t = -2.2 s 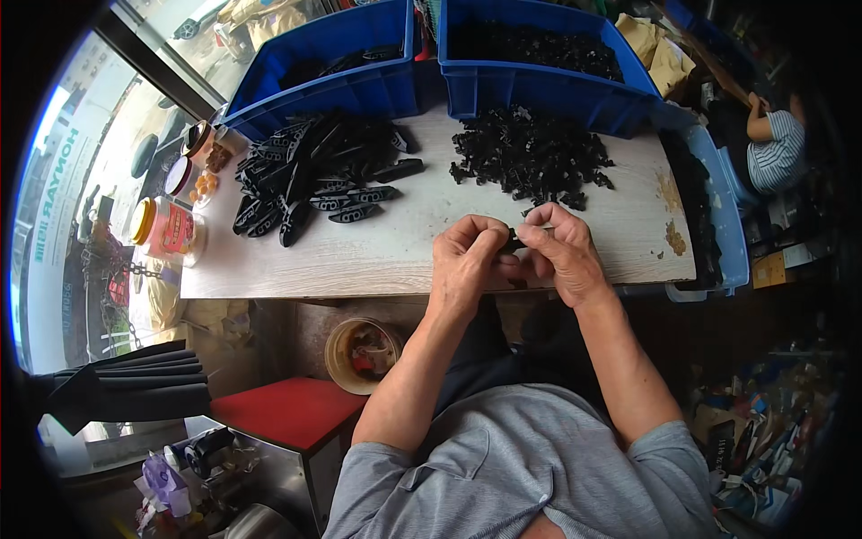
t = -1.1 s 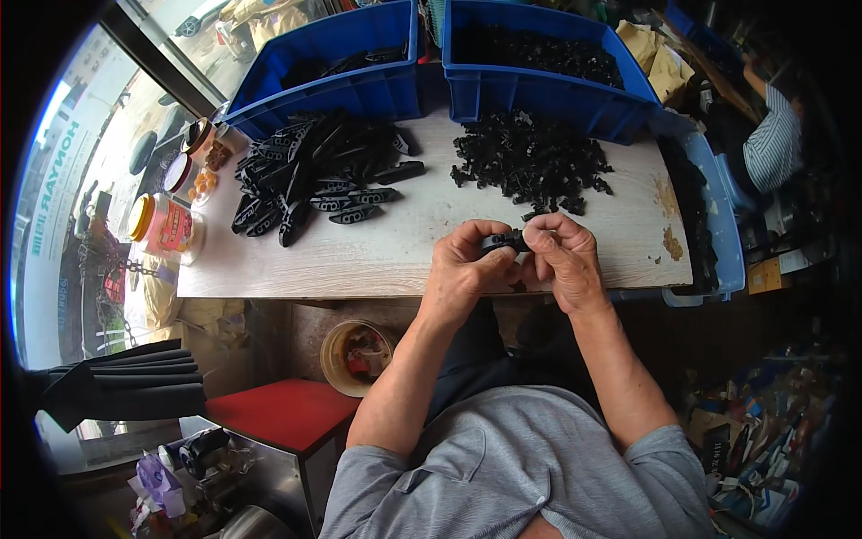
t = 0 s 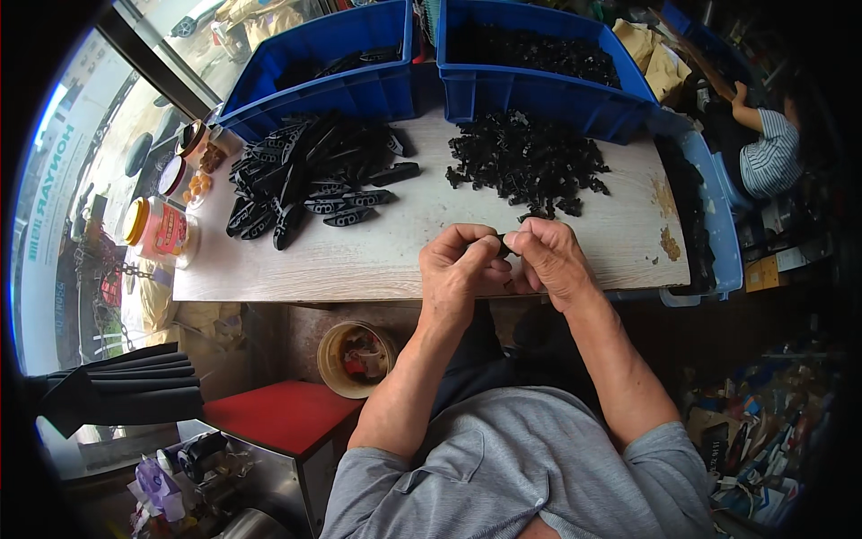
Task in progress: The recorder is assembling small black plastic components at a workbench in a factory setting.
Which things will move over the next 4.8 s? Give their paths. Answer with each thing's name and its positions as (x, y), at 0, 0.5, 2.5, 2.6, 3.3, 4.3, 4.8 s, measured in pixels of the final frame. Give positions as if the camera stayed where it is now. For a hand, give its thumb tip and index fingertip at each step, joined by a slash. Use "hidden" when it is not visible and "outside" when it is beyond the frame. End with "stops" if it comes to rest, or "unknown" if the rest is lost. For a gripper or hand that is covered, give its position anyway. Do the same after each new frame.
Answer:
black oblong plastic housing: (500, 247) (523, 239) hidden hidden hidden hidden hidden
black oblong plastic housing: (350, 217) (350, 217) (350, 217) (350, 217) (360, 222) (442, 246) (480, 245)
left hand: (490, 236)/(492, 238) (480, 214)/(475, 210) (466, 226)/(463, 219) (438, 229)/(431, 216) (365, 227)/(353, 214) (437, 252)/(430, 232) (487, 251)/(479, 237)
right hand: (507, 236)/(520, 255) (546, 230)/(557, 253) (521, 213)/(521, 217) (521, 213)/(522, 218) (525, 211)/(525, 217) (528, 210)/(527, 214) (519, 222)/(515, 219)

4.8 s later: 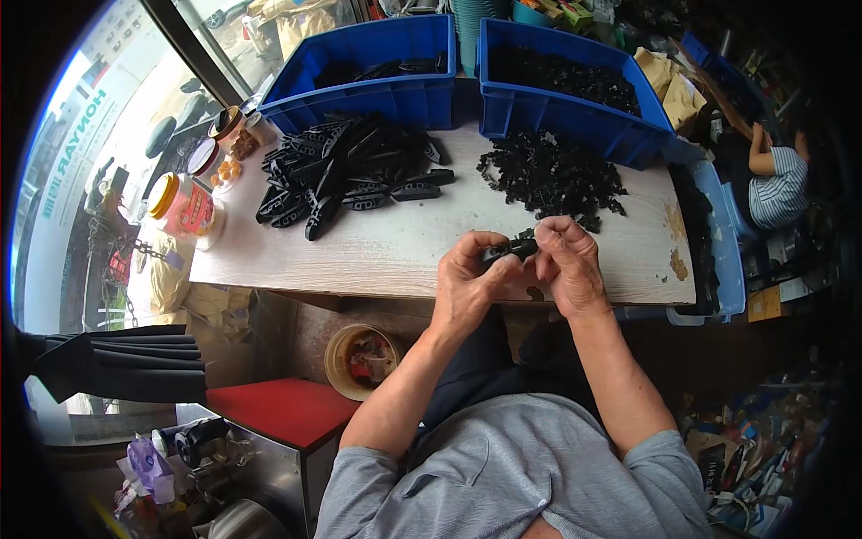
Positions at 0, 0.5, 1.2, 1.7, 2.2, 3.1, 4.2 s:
black oblong plastic housing: (509, 251) (510, 247) (515, 259) (663, 210) hidden hidden hidden
left hand: (514, 258)/(507, 244) (524, 246)/(522, 244) (505, 247)/(507, 249) (515, 265)/(520, 254) (520, 257)/(520, 247) (530, 239)/(528, 241) (324, 220)/(306, 214)
right hand: (544, 232)/(541, 230) (531, 240)/(532, 236) (521, 243)/(532, 263) (677, 212)/(664, 232) (573, 235)/(572, 239) (546, 245)/(543, 242) (545, 242)/(546, 245)

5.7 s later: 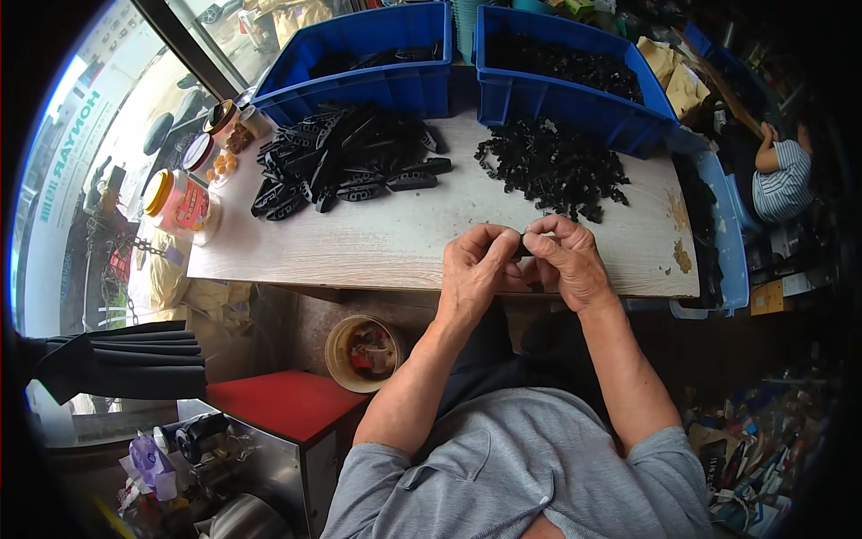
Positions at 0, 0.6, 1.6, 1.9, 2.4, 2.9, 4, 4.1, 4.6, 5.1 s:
black oblong plastic housing: hidden hidden hidden hidden hidden hidden hidden hidden (326, 213) (464, 241)
left hand: (515, 238)/(517, 242) (506, 243)/(511, 239) (473, 207)/(487, 186) (467, 214)/(476, 196) (515, 235)/(515, 220) (517, 230)/(516, 229) (338, 199)/(326, 191) (329, 200)/(318, 193) (327, 223)/(314, 213) (461, 251)/(453, 235)
right hand: (530, 237)/(531, 233) (525, 239)/(535, 261) (634, 208)/(629, 221) (585, 213)/(583, 223) (527, 227)/(525, 233) (534, 235)/(532, 234) (530, 236)/(532, 238) (531, 236)/(533, 239) (534, 234)/(535, 240) (535, 227)/(530, 228)

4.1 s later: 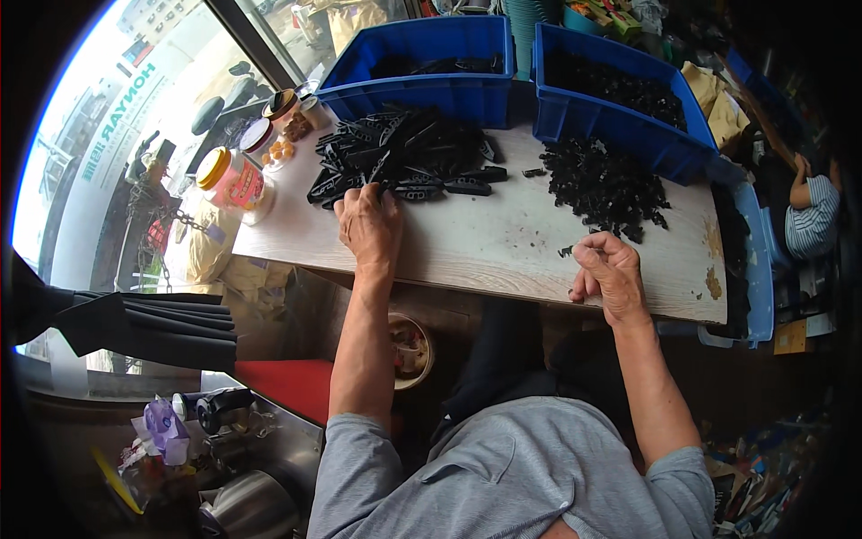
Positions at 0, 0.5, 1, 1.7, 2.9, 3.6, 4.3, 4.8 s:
black oblong plastic housing: hidden (383, 207) (515, 247) (562, 255) (560, 257) (564, 260) hidden hidden
small black plastic clip: (533, 172) (533, 172) (533, 172) (533, 172) (533, 172) (533, 172) (550, 206) (563, 233)
left hand: (387, 195)/(376, 187) (382, 216)/(370, 205) (512, 256)/(505, 240) (558, 245)/(561, 250) (554, 242)/(556, 249) (555, 251)/(556, 252) (542, 187)/(540, 180) (549, 245)/(552, 240)
right hand: (578, 248)/(579, 252) (580, 247)/(581, 253) (582, 240)/(578, 241) (575, 248)/(575, 246) (570, 247)/(572, 243) (570, 250)/(578, 271) (733, 243)/(719, 251) (611, 238)/(607, 238)

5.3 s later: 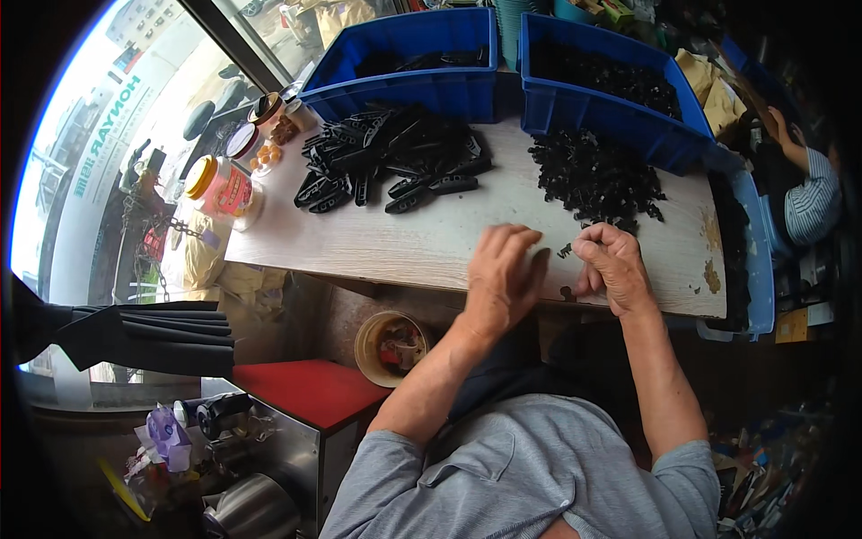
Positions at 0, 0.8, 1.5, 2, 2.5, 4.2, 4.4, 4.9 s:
black oblong plastic housing: (407, 201) (410, 221) (552, 250) (556, 253) (553, 257) hidden hidden hidden
left hand: (531, 249)/(530, 232) (412, 230)/(402, 218) (564, 258)/(558, 243) (552, 238)/(554, 246) (541, 247)/(543, 250) (571, 230)/(574, 238) (567, 230)/(572, 238) (464, 180)/(454, 176)
right hand: (579, 242)/(579, 245) (587, 235)/(585, 240) (575, 239)/(574, 235) (570, 240)/(568, 237) (559, 246)/(565, 264) (590, 236)/(586, 234) (590, 235)/(587, 232) (593, 240)/(591, 247)

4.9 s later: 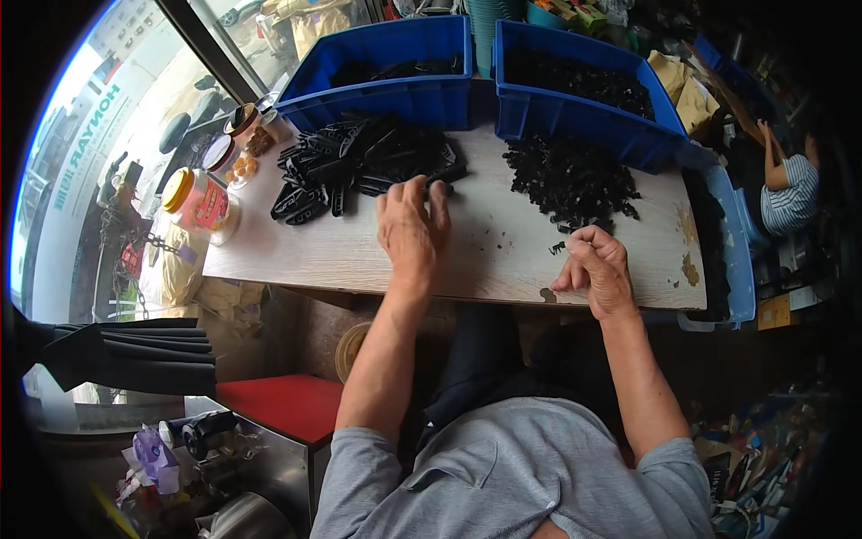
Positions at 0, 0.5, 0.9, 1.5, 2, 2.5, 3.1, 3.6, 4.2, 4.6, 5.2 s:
black oblong plastic housing: (434, 190) (455, 201) (487, 228) (510, 245) (539, 251) (543, 253) (556, 260) hidden hidden hidden hidden
left hand: (443, 186)/(433, 183) (444, 198)/(431, 193) (480, 230)/(467, 227) (511, 253)/(503, 238) (551, 256)/(547, 247) (535, 244)/(537, 250) (542, 253)/(543, 254) (566, 249)/(564, 238) (572, 245)/(573, 249) (559, 232)/(563, 238) (472, 176)/(463, 168)
right hand: (573, 242)/(571, 248) (576, 240)/(574, 248) (577, 240)/(574, 248) (579, 237)/(572, 238) (563, 242)/(561, 241) (561, 239)/(560, 250) (571, 250)/(577, 273) (706, 232)/(691, 241) (587, 243)/(583, 244) (587, 231)/(579, 235) (576, 238)/(575, 242)

